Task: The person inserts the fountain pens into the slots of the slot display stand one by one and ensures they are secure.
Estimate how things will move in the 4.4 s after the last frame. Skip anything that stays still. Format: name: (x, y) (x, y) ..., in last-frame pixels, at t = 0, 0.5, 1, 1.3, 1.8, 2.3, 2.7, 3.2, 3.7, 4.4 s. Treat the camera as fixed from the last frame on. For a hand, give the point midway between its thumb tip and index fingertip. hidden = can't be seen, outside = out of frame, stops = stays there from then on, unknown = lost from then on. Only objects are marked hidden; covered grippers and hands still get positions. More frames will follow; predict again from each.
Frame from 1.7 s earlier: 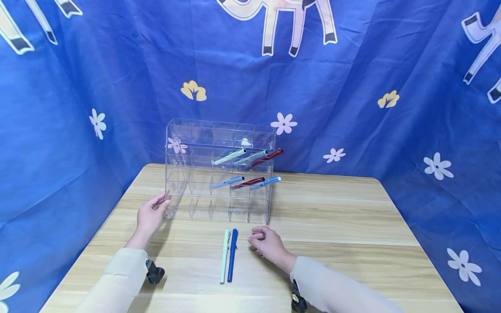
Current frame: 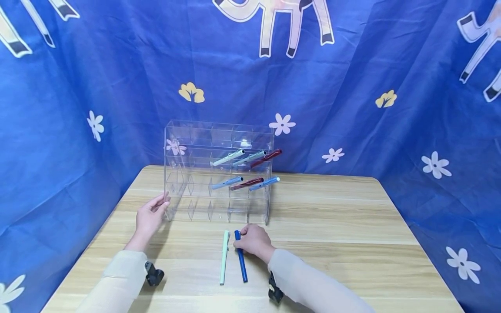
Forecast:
dark blue fountain pen: (241, 256) (242, 253) (239, 244) (239, 228) (246, 204) (251, 204) (246, 207) stops
right hand: (224, 242) (224, 239) (227, 229) (233, 217) (241, 203) (241, 204) (238, 206) (237, 207) (241, 205) (241, 203)

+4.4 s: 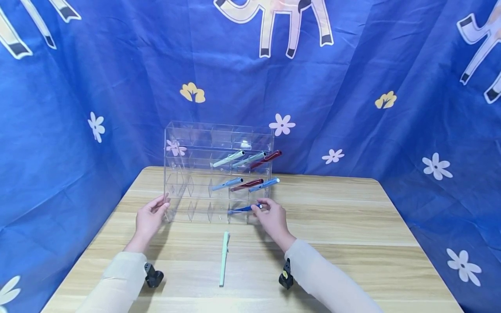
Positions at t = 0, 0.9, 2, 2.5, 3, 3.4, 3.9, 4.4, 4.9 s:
right hand: (240, 204) (242, 205) (240, 207) (240, 207) (253, 202) (259, 215) (240, 234) (222, 239) (212, 241)

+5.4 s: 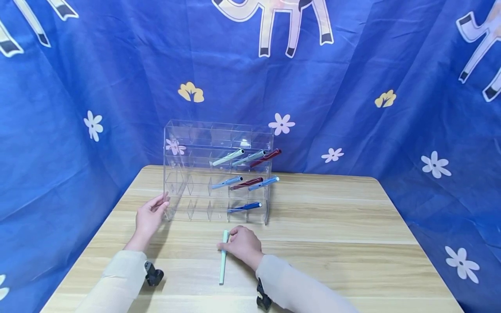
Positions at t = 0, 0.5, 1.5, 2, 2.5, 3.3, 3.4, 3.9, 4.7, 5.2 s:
mint green fountain pen: (224, 256) (228, 257) (220, 235) (234, 211) (263, 194) (272, 203) (271, 204) (266, 206) stops
right hand: (210, 243) (210, 244) (210, 225) (229, 207) (258, 194) (266, 203) (265, 204) (259, 205) stops

